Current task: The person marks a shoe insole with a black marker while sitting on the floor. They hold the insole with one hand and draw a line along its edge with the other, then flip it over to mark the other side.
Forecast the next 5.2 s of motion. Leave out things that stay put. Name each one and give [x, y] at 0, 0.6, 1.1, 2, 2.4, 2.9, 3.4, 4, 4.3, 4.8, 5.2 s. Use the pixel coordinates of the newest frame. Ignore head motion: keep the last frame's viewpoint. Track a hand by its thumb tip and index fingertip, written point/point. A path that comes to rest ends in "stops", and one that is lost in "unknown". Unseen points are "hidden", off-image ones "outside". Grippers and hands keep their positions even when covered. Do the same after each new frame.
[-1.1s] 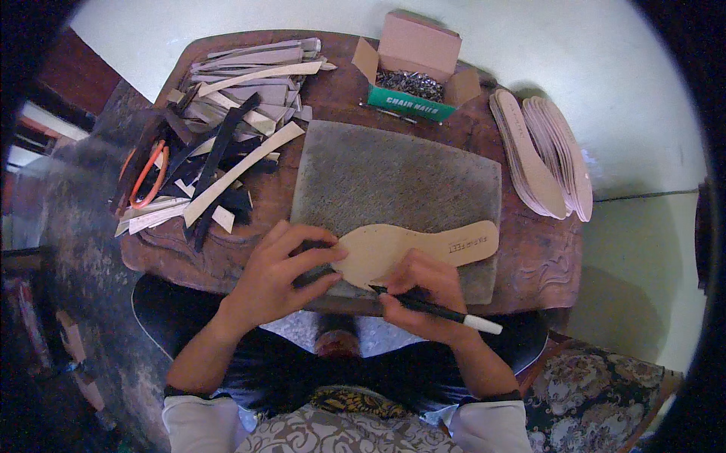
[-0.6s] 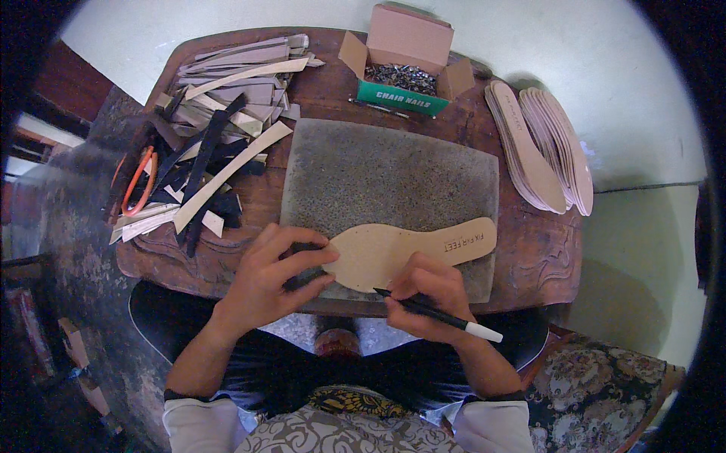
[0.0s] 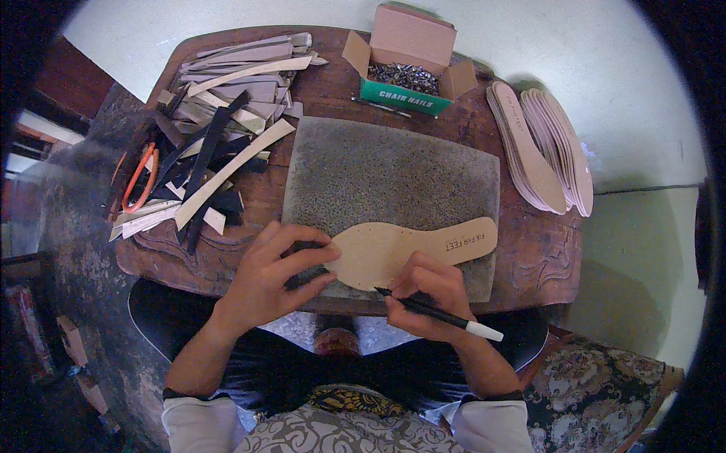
black marker pen: [436, 313] [435, 312] [435, 313] [468, 304] stops
white marker cap: [484, 332] [483, 332] [483, 331] [515, 317] stops
right hand: [391, 304]/[404, 297] [390, 304]/[404, 296] [390, 304]/[404, 297] [420, 293]/[436, 287] [419, 296]/[432, 287] [419, 295]/[433, 288] [420, 296]/[433, 289] [426, 294]/[440, 287] stops

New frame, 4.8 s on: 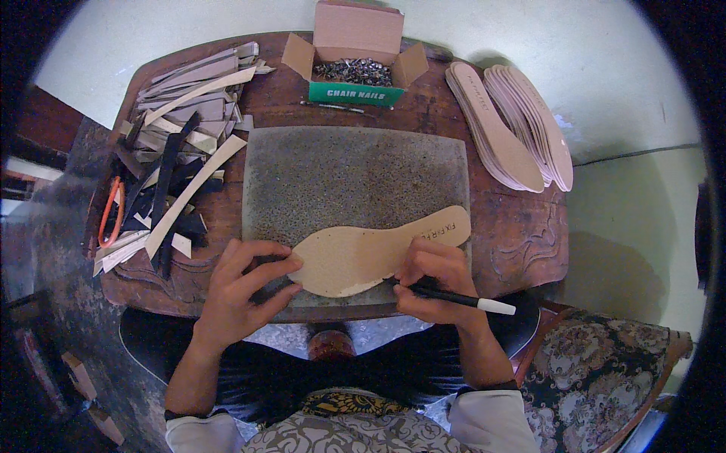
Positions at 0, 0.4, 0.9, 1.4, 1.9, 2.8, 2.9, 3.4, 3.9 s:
black marker pen: [447, 296] [446, 295] [448, 259] [355, 287] [353, 288] [418, 207] [410, 212] [401, 216] [369, 141]
white marker cap: [497, 307] [496, 306] [489, 213] [342, 232] [320, 229] [298, 200] [302, 205] [320, 221] [304, 143]
left hand: [292, 290]/[295, 264] [292, 289]/[295, 262] [291, 286]/[294, 260] [333, 233]/[337, 220] [334, 236]/[335, 236] [294, 209]/[300, 187] [300, 215]/[306, 193] [316, 231]/[324, 215] [304, 152]/[303, 137]
right hand: [397, 292]/[414, 284] [398, 291]/[412, 282] [391, 274]/[415, 288] [334, 343]/[368, 317] [333, 310]/[359, 300] [428, 211]/[415, 192] [419, 215]/[406, 196] [398, 220]/[387, 202] [414, 155]/[412, 137]

